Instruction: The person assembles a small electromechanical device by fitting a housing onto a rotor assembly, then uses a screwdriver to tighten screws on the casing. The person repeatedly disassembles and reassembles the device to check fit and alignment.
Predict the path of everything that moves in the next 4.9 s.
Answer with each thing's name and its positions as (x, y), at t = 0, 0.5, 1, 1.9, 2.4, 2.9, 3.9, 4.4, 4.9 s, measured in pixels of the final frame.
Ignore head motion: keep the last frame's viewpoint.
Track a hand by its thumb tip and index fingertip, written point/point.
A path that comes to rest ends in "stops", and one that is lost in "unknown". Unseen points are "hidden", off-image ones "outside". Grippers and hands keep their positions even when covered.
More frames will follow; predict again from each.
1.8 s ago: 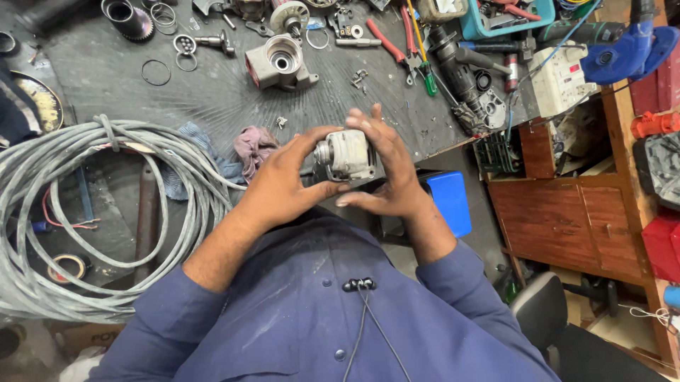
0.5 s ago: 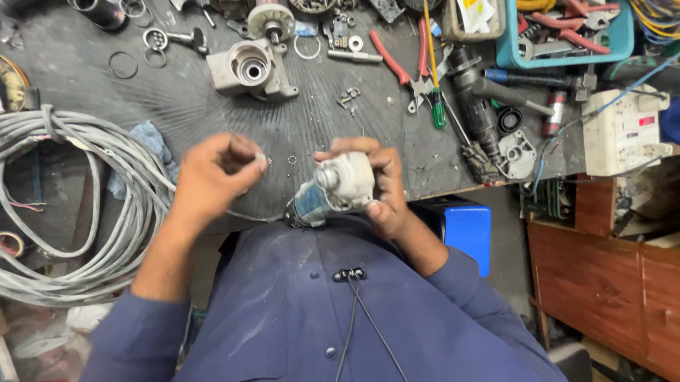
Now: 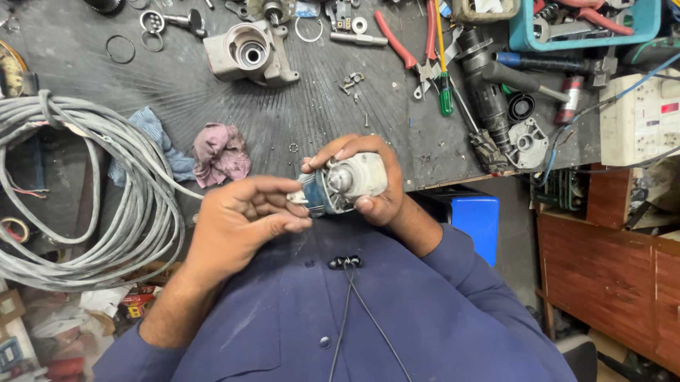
silver grinder gear housing: (359, 176) (351, 158) (312, 153) (316, 157) (313, 170) (297, 164) (300, 178) (289, 184) (289, 181)
blue corded angle grinder body: (319, 193) (311, 188) (276, 192) (278, 193) (282, 198) (279, 197) (314, 204) hidden hidden
left hand: (292, 215)/(297, 192) (292, 222)/(298, 201) (234, 245)/(255, 209) (269, 231)/(250, 204) (287, 232)/(254, 206) (309, 210)/(253, 158) (299, 209)/(299, 149) (288, 213)/(290, 163) (302, 212)/(297, 130)
right hand: (363, 202)/(342, 152) (367, 176)/(339, 128) (310, 181)/(296, 124) (316, 187)/(305, 124) (310, 201)/(299, 139) (316, 184)/(284, 139) (296, 223)/(312, 124) (285, 217)/(292, 127) (289, 219)/(287, 125)

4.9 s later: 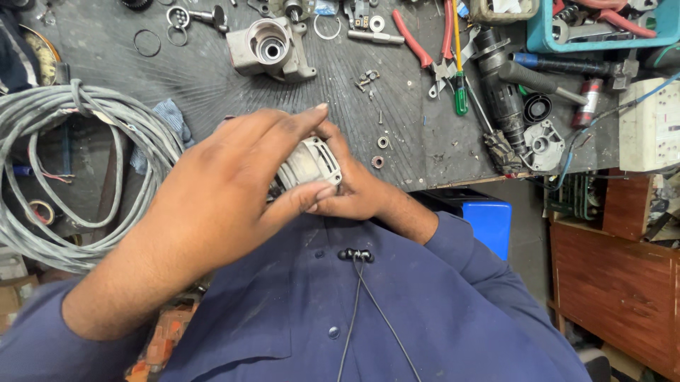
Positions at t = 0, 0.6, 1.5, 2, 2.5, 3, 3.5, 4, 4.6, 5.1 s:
silver grinder gear housing: (307, 167) (302, 169) (276, 199) (265, 209) (261, 176) (265, 181) (369, 204) (374, 190) (372, 191) (347, 198)
blue corded angle grinder body: hidden (298, 202) (267, 228) (226, 226) (229, 195) (249, 207) (326, 192) (303, 156) (292, 154) (308, 195)
left hand: (321, 194)/(320, 112) (302, 213)/(268, 201) (256, 238)/(246, 222) (235, 240)/(220, 229) (240, 205)/(220, 193) (244, 205)/(227, 195) (351, 227)/(343, 164) (361, 205)/(377, 152) (356, 205)/(368, 158) (338, 229)/(339, 166)
right hand: (304, 207)/(306, 115) (322, 196)/(306, 134) (288, 228)/(283, 167) (264, 247)/(281, 172) (256, 208)/(283, 144) (257, 216)/(284, 149) (367, 227)/(373, 180) (365, 203)/(372, 171) (362, 205)/(373, 173) (350, 226)/(369, 175)

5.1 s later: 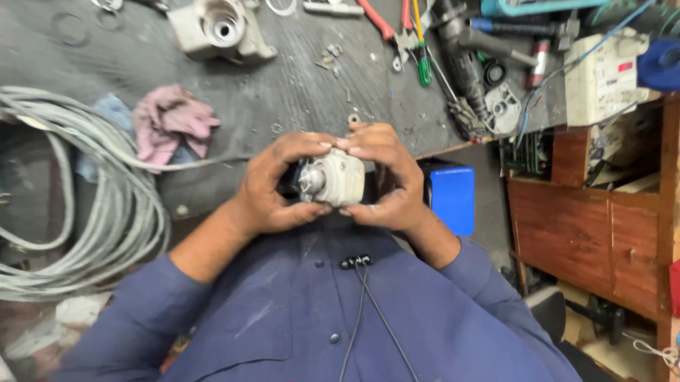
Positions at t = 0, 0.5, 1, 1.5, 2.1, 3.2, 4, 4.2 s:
silver grinder gear housing: (335, 178) (264, 157) (258, 143) (262, 133) (253, 202) (266, 167) (316, 178) (308, 177)
blue corded angle grinder body: (294, 180) (209, 164) (246, 170) (256, 163) (260, 144) hidden hidden hidden
thin metal screw: (348, 94) (348, 94) (348, 94) (348, 94) (348, 94) (351, 92) (331, 141) (325, 140)
left hand: (329, 210)/(323, 147) (246, 202)/(225, 125) (235, 175)/(214, 164) (229, 171)/(216, 156) (275, 227)/(252, 157) (307, 195)/(281, 120) (341, 201)/(322, 139) (331, 203)/(312, 135)
right hand: (341, 206)/(355, 153) (270, 200)/(304, 114) (281, 189)/(287, 97) (278, 174)/(280, 95) (280, 222)/(280, 156) (374, 103)/(354, 93) (346, 135)/(339, 129) (338, 148)/(333, 138)

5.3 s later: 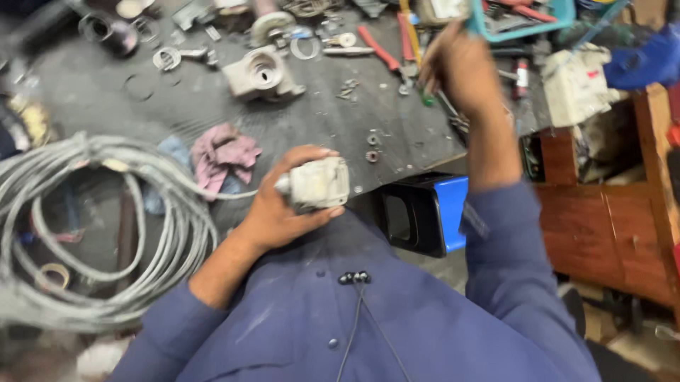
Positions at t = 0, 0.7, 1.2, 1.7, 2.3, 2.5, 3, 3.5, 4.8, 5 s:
silver grinder gear housing: (318, 183) (308, 201) (350, 176) (365, 175) (386, 171) (385, 167) (371, 156) (354, 163) (355, 161) (360, 163)
blue corded angle grinder body: hidden (337, 166) (373, 152) hidden hidden hidden hidden hidden hidden hidden
long screwdriver with cloth-wrapped red handle: (455, 117) (455, 117) (455, 117) (455, 117) (467, 125) (510, 119) (615, 121) (567, 120) (520, 126) (509, 125)
left hand: (338, 213)/(324, 155) (340, 221)/(317, 163) (379, 191)/(353, 145) (395, 189)/(369, 145) (411, 188)/(393, 144) (409, 185)/(395, 139) (393, 178)/(387, 127) (374, 187)/(378, 135) stops
right hand: (444, 18)/(428, 64) (427, 93)/(428, 92) (429, 102)/(430, 99) (407, 135)/(409, 130) (473, 142)/(484, 121) (525, 129)/(528, 109) (669, 146)/(644, 92) (645, 144)/(587, 95) (644, 141)/(546, 111) (589, 152)/(538, 95)

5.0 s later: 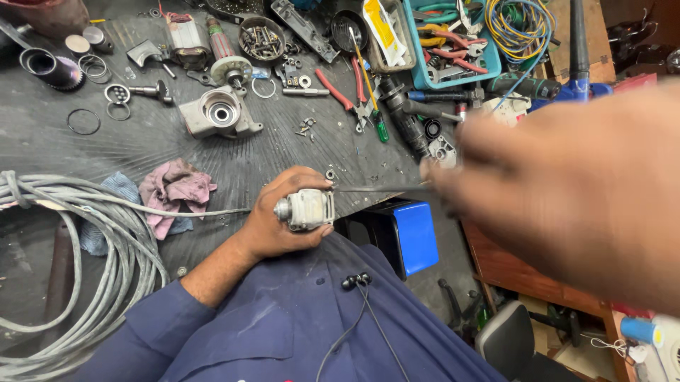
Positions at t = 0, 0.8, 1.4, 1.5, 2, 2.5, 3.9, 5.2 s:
silver grinder gear housing: (307, 209) (308, 212) (304, 213) (300, 212) (307, 216) (270, 218) (252, 224) hidden
long screwdriver with cloth-wrapped red handle: (427, 188) (444, 138) (456, 175) (452, 162) (452, 167) hidden hidden hidden
left hand: (325, 229)/(326, 186) (326, 231)/(328, 189) (323, 232)/(322, 191) (321, 231)/(320, 190) (326, 235)/(328, 192) (301, 232)/(297, 202) (295, 238)/(286, 195) (289, 221)/(296, 196)
right hand: (486, 217)/(443, 170) (535, 149)/(594, 50) (528, 243)/(566, 185) (515, 233)/(539, 177) (509, 231)/(509, 185) (501, 157)/(478, 134) (624, 294)/(556, 294) (516, 249)/(452, 243)

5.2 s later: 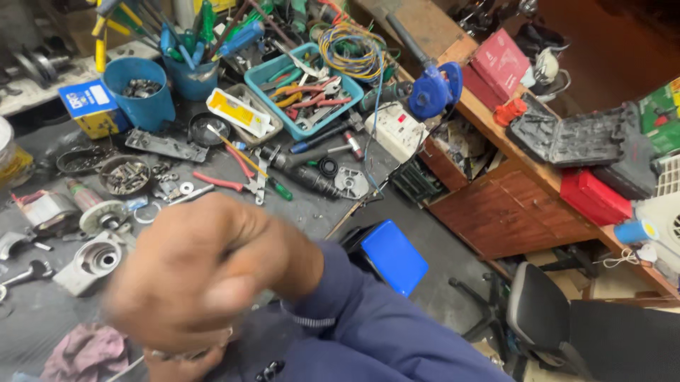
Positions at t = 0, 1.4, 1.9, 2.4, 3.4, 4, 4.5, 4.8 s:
left hand: (214, 318)/(214, 291) (195, 288)/(188, 256) (166, 324)/(151, 293) (142, 315)/(112, 295) (144, 340)/(175, 346) (159, 375)/(163, 368) (240, 325)/(233, 304) (248, 346)/(241, 304)
right hand: (176, 304)/(147, 320) outside/(115, 380) (112, 363)/(102, 355) (225, 354)/(183, 367) (271, 353)/(257, 380) outside (209, 375)/(173, 372) (245, 294)/(245, 268)

